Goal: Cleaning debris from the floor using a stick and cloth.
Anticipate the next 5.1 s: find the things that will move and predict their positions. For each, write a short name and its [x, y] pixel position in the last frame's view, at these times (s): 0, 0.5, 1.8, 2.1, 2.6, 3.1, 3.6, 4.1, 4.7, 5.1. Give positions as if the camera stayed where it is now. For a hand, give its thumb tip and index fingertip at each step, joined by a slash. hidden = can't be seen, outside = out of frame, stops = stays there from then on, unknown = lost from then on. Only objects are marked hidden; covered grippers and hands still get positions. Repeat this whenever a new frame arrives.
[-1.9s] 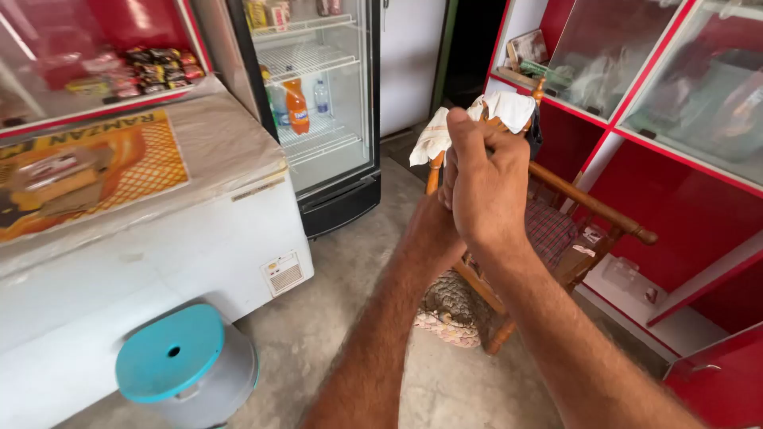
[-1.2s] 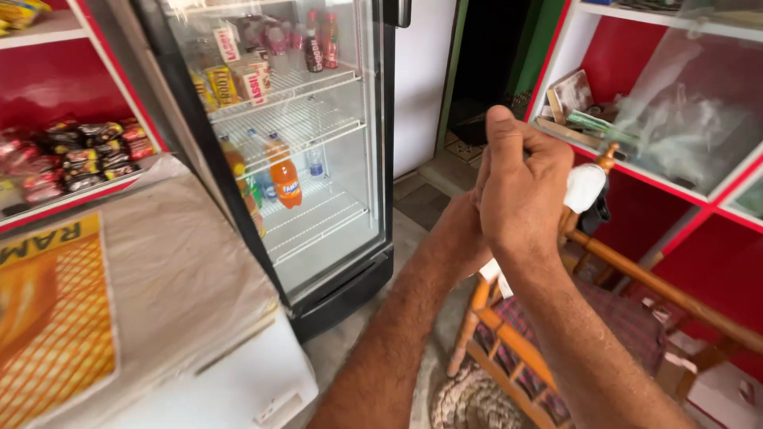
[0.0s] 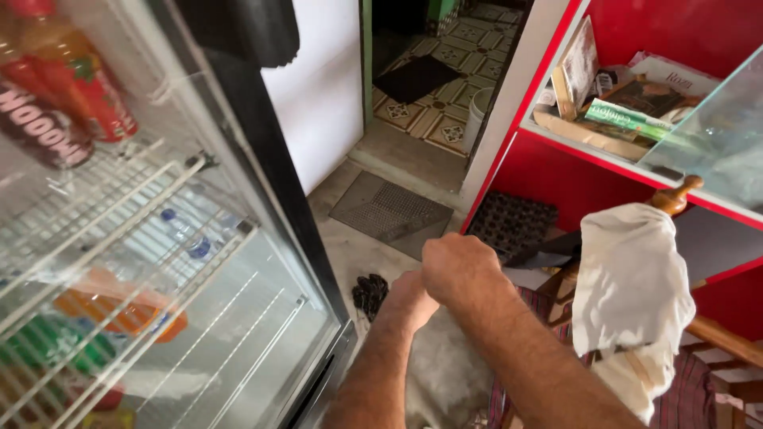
black string mop with grey handle: [371, 296] [356, 239] [309, 153] [310, 148] [310, 144] [346, 99] [341, 111] [305, 135] [352, 107] [341, 110]
left hand: [442, 280]/[435, 278] [423, 223]/[414, 228] [342, 133]/[336, 138] [332, 132]/[331, 142] [337, 127]/[334, 141] [388, 106]/[384, 109] [384, 117]/[379, 113] [352, 143]/[347, 141] [402, 98]/[400, 102] [387, 97]/[383, 104]
right hand: [441, 267]/[446, 266] [425, 204]/[419, 204] [341, 106]/[345, 107] [336, 104]/[338, 103] [339, 98]/[340, 95] [390, 74]/[392, 77] [391, 77]/[388, 85] [362, 104]/[351, 106] [412, 65]/[406, 75] [393, 65]/[385, 70]

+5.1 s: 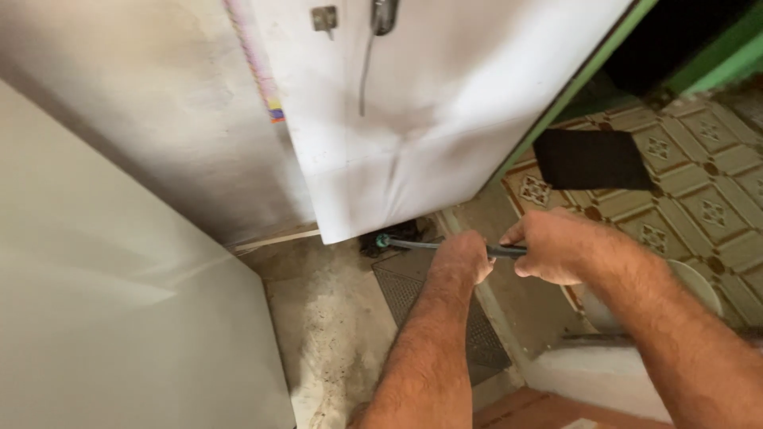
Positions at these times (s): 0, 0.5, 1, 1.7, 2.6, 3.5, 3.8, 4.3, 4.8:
black string mop with grey handle: [405, 244] [275, 243] [208, 212] [216, 183] [305, 264] [366, 259] [385, 245] [388, 267] [330, 313]
left hand: [491, 261]/[482, 257] [339, 253]/[337, 251] [263, 204]/[262, 208] [225, 194]/[213, 190] [423, 186]/[402, 203] [471, 242]/[466, 239] [482, 245]/[474, 235] [477, 261]/[470, 260] [444, 294]/[432, 282]
right hand: [523, 271]/[508, 251] [360, 239]/[361, 229] [261, 183]/[262, 176] [214, 174]/[216, 180] [418, 196]/[430, 178] [511, 246]/[512, 241] [522, 237]/[524, 235] [517, 263]/[517, 254] [470, 301]/[471, 296]

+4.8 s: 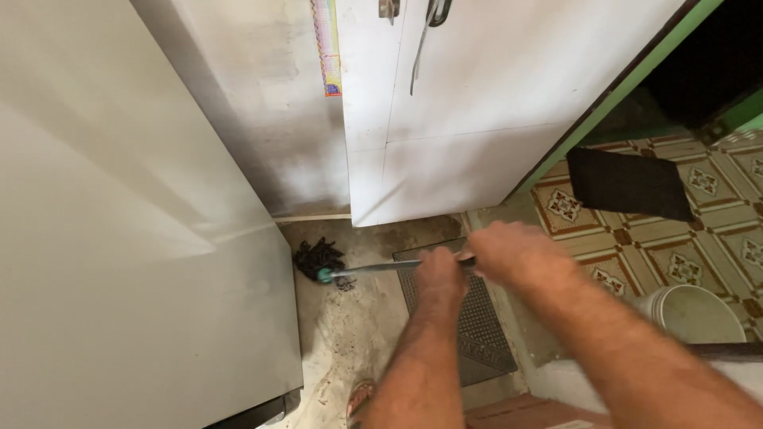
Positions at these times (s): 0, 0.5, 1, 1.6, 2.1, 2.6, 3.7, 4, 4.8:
black string mop with grey handle: [355, 271] [370, 277] [322, 293] [318, 325] [353, 373] [353, 393] outside outside outside
left hand: [459, 277]/[449, 266] [458, 277]/[449, 272] [398, 301]/[390, 297] [412, 344]/[400, 333] [451, 405]/[448, 391] outside outside outside outside
right hand: [479, 271]/[481, 270] [472, 280]/[458, 270] [407, 305]/[402, 298] [450, 322]/[425, 360] [508, 427]/outside outside outside outside outside

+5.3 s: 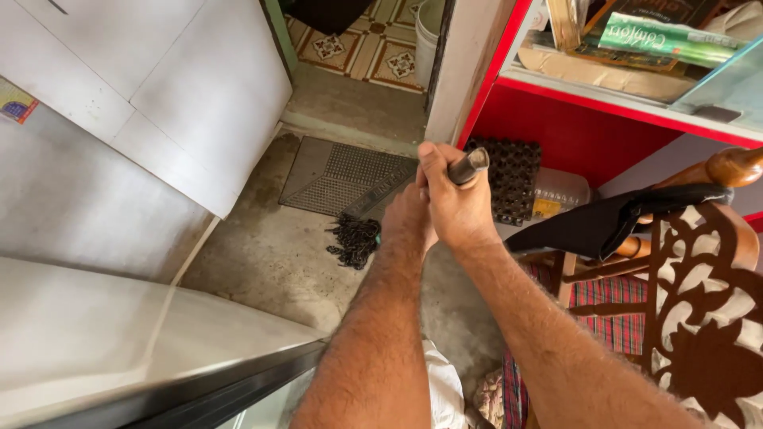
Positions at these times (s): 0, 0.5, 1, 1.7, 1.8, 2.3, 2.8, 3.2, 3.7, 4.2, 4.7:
black string mop with grey handle: [372, 238] [371, 233] [367, 236] [425, 207] [417, 227] [390, 322] [413, 391] [408, 374] [402, 354] [399, 349] [403, 341]
left hand: [446, 192]/[431, 205] [441, 205]/[426, 195] [433, 191]/[419, 190] [432, 218]/[429, 220] [431, 230]/[418, 222] [404, 332]/[387, 311] [423, 428]/[422, 395] outside/[421, 425] outside/[412, 409] [415, 420]/[413, 399] [422, 414]/[418, 398]
right hand: [422, 143]/[425, 189] [423, 141]/[426, 185] [398, 174]/[408, 184] [423, 235]/[430, 230] [421, 246]/[422, 232] [411, 352]/[406, 344] [433, 425]/[430, 423] outside [430, 427]/[429, 420] [421, 422]/[423, 411] [424, 413]/[422, 400]

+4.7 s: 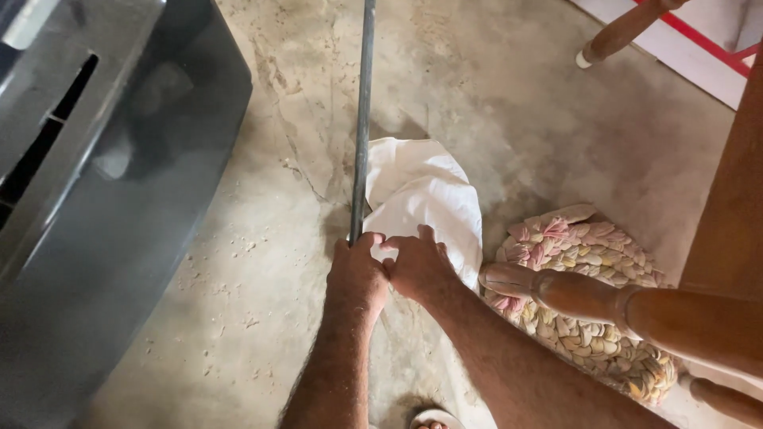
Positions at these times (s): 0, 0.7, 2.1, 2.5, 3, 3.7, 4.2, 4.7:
right hand: [386, 266]/[384, 248] [409, 278]/[429, 255] unknown

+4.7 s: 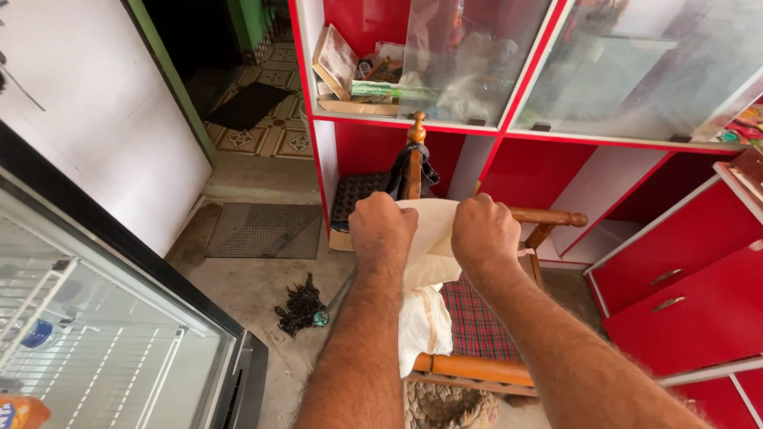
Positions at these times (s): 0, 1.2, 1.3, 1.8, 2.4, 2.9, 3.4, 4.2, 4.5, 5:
black string mop with grey handle: [327, 311] [321, 226] [314, 223] [285, 200] [277, 200] [281, 195] [283, 271] [251, 267] [249, 246] [252, 211]
white cloth: [432, 238] [403, 226] [403, 226] [403, 226] [403, 226] [403, 226] [403, 226] [403, 226] hidden hidden
left hand: [407, 213]/[395, 221] [317, 209]/[314, 219] [311, 209]/[311, 216] [282, 206]/[282, 208] [269, 207]/[276, 208] [282, 200]/[277, 194] [297, 208]/[306, 226] [314, 224]/[315, 210] [320, 195]/[322, 197] [327, 189]/[323, 193]
right hand: [470, 225]/[473, 223] [313, 244]/[325, 232] [307, 236]/[314, 229] [285, 227]/[283, 196] [275, 226]/[275, 194] [284, 224]/[277, 188] [292, 210]/[296, 201] [299, 205]/[301, 202] [297, 178]/[301, 175] [311, 170]/[311, 172]

